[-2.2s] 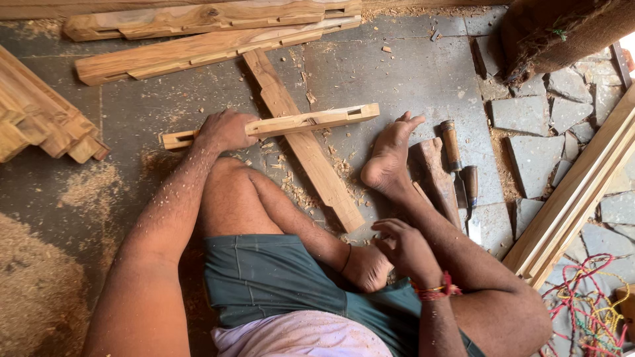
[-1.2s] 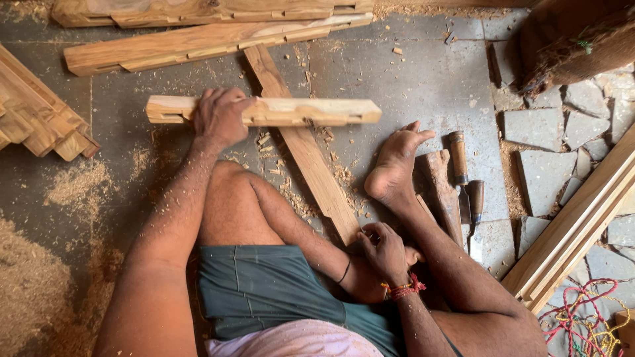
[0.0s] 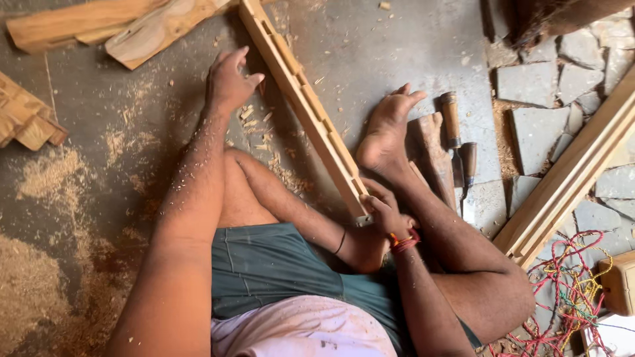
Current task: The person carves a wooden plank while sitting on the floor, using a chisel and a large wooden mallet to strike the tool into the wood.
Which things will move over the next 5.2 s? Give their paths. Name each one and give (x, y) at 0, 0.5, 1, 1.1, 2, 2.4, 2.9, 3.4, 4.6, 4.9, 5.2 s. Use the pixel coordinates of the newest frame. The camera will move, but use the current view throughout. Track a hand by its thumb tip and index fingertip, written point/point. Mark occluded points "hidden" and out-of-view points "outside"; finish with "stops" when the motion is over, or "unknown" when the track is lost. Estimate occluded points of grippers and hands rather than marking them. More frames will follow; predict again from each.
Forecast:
flat notched wooden board: (305, 107) (293, 122) (352, 146) stops
long grooved wooden plank: (570, 164) (570, 164) (570, 164) (592, 176) (613, 158) (586, 129) (472, 85) (457, 87) (429, 92) (414, 95) (414, 95)
chisel with light wooden handle: (452, 129) (452, 129) (452, 129) (452, 129) (452, 129) (452, 129) (452, 129) (459, 130) (505, 72) (369, 81) (325, 85)
left hand: (261, 80)/(246, 50) (262, 98)/(255, 91) (268, 114)/(259, 92) (272, 115)/(262, 94) (334, 156)/(334, 144) (456, 199)/(452, 156) (318, 118)/(323, 85) (319, 118)/(315, 93) (296, 140)/(291, 122) (352, 103)/(344, 71) (351, 113)/(353, 93)
right hand: (363, 197)/(355, 180) (334, 215)/(345, 183) (496, 205)/(510, 197) (524, 208)/(554, 205) (560, 219)/(588, 223) (552, 151)/(548, 151) (382, 132)/(409, 113) (470, 174)/(484, 165) (519, 130)/(511, 137) (395, 139)/(391, 135) (422, 142)/(426, 129)

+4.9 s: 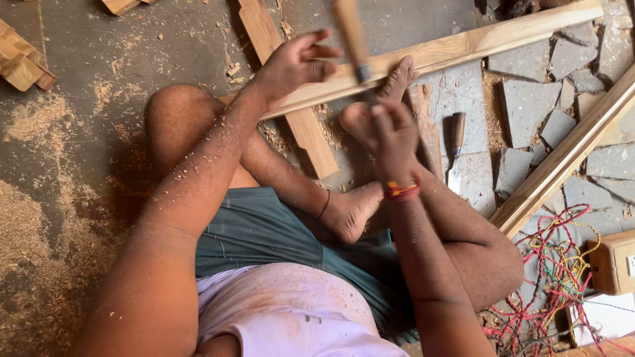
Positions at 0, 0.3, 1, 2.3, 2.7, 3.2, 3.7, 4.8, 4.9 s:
chisel with light wooden handle: (355, 48) (302, 42) (301, 61) (313, 74) (310, 66) (330, 68) (291, 59) (271, 65) (277, 61)
large wooden mallet: (426, 129) (426, 129) (450, 117) (538, 127) (466, 85) (536, 131) (455, 87) (432, 101) (433, 88)
left hand: (334, 66)/(330, 34) (331, 74)/(335, 54) (333, 95)/(330, 86) (335, 105)/(332, 97) (346, 95)/(344, 84) (351, 94)/(349, 87) (331, 88)/(329, 80) (313, 56)/(313, 52) (321, 62)/(322, 54)
right hand: (377, 108)/(373, 104) (405, 116)/(410, 103) (452, 151)/(465, 146) (357, 105)/(405, 62) (413, 145)/(438, 124) (342, 110)/(387, 67) (421, 157)/(440, 145) (411, 160)/(430, 150) (409, 159)/(432, 150)

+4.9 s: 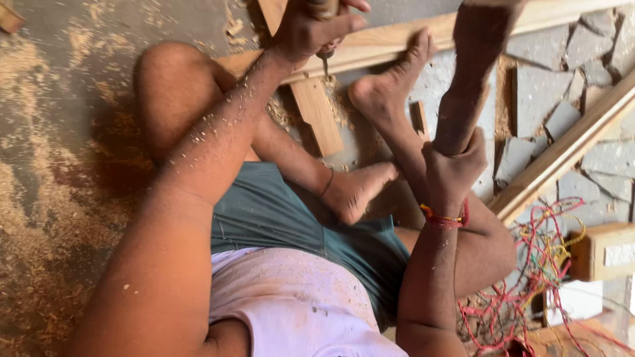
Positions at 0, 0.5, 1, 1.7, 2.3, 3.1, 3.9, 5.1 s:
chisel with light wooden handle: (322, 25) (366, 34) (361, 22) (358, 40) (337, 23) (388, 25) (356, 42) (344, 37)
large wooden mallet: (471, 69) (598, 148) (507, 72) (435, 60) (544, 104) (509, 74) (513, 90) (477, 109)
left hand: (354, 27)/(355, 18) (375, 58)/(371, 49) (380, 54)/(377, 40) (372, 63)/(370, 47) (374, 34)/(365, 29) (394, 52)/(392, 38) (375, 30)/(363, 27) (374, 59)/(367, 51)
right hand: (434, 144)/(459, 136) (351, 71)/(412, 35) (450, 138)/(488, 121) (442, 115)/(461, 94) (442, 132)/(479, 123) (478, 132)/(504, 126) (442, 145)/(456, 144) (442, 147)/(460, 139)

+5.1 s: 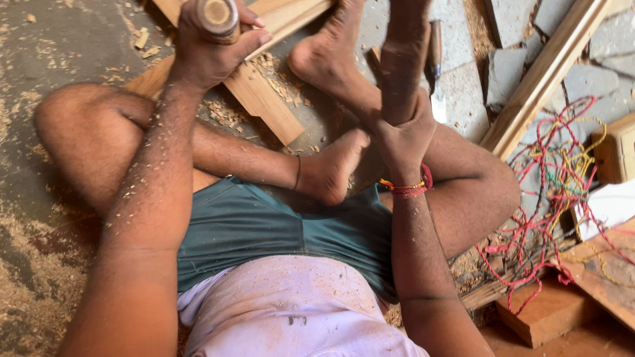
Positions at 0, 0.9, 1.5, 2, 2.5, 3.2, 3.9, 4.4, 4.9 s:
long grooved wooden plank: (293, 15) (293, 15) (293, 15) (293, 15) (293, 15) (300, 11) outside stops
chisel with light wooden handle: (218, 22) (213, 13) (233, 11) (248, 16) (191, 37) (181, 14) outside (211, 21) (242, 33)
large wooden mallet: (405, 55) (488, 43) (396, 12) (334, 19) (329, 61) (348, 49) (369, 37) (455, 31) (495, 104)
left hand: (265, 35)/(253, 28) (259, 29)/(249, 18) (266, 34)/(256, 18) (280, 35)/(269, 17) (241, 45)/(234, 33) (206, 88)/(194, 45) (208, 13)/outside (258, 50)/(249, 31) (272, 54)/(264, 40)
right hand: (378, 110)/(397, 95) (400, 68)/(428, 45) (391, 48)/(413, 26) (356, 68)/(377, 44) (328, 142)/(340, 114) (343, 134)/(332, 126) (344, 128)/(357, 115) (350, 115)/(353, 112) (357, 78)/(365, 61)

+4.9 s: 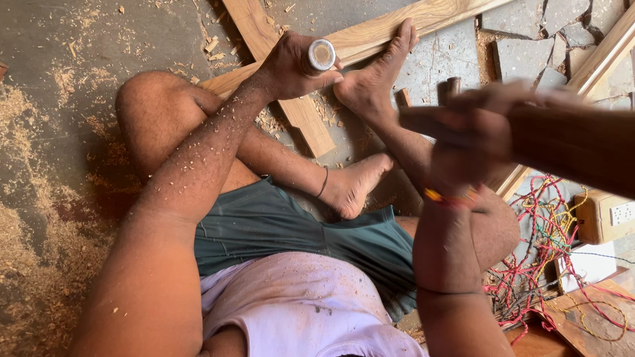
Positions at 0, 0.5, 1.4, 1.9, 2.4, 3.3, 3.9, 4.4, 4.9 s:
long grooved wooden plank: (382, 35) (382, 35) (382, 35) (382, 35) (389, 39) (365, 13) stops
chisel with light wooden handle: (319, 58) (295, 42) (258, 33) (335, 79) (374, 96) (358, 72) (289, 15) (282, 21) (290, 23)
large wooden mallet: (551, 139) (526, 60) (363, 141) (356, 139) (356, 139) (356, 139) (356, 139) (361, 143) (365, 138)
left hand: (340, 79)/(336, 66) (328, 69)/(322, 56) outside (341, 55)/(360, 54) (276, 91)/(275, 46) (325, 87)/(326, 54) (330, 39)/(329, 14) (322, 22)/(306, 28) (331, 25)/(314, 34)
right hand: (418, 107)/(430, 94) (436, 112)/(458, 98) (383, 184)/(395, 172) (341, 144)/(360, 115) (360, 139)/(358, 144) (355, 123)/(343, 138) (355, 130)/(362, 108) (377, 195)/(392, 165) (381, 192)/(396, 166)

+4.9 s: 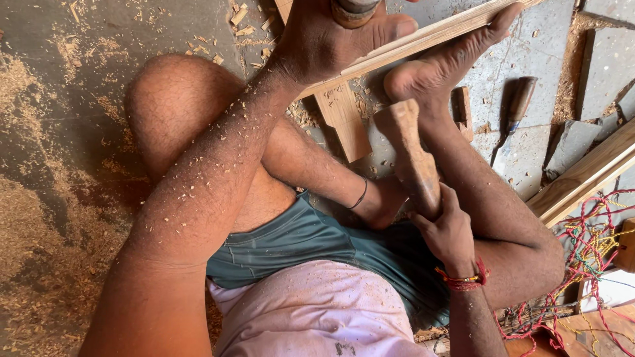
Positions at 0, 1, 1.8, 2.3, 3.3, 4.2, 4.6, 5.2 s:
chisel with light wooden handle: (353, 12) (390, 15) (389, 38) outside (350, 18) (367, 12) (378, 13) (380, 20)
large wooden mallet: (413, 159) outside (598, 37) (557, 45) (533, 59) (531, 63) (563, 67) outside
left hand: (414, 28)/(384, 32) (428, 53)/(424, 40) (419, 76)/(415, 56) (412, 25)/outside (403, 44)/(391, 26) (417, 35)/(411, 22) (424, 38)/(419, 28) (421, 60)/(416, 35)
right hand: (412, 211)/(436, 182) (536, 88)/(602, 15) (525, 64)/(567, 1) (476, 112)/(535, 82) (462, 129)/(510, 100) (463, 123)/(518, 92) (490, 108)/(580, 57) (582, 56)/(603, 9)

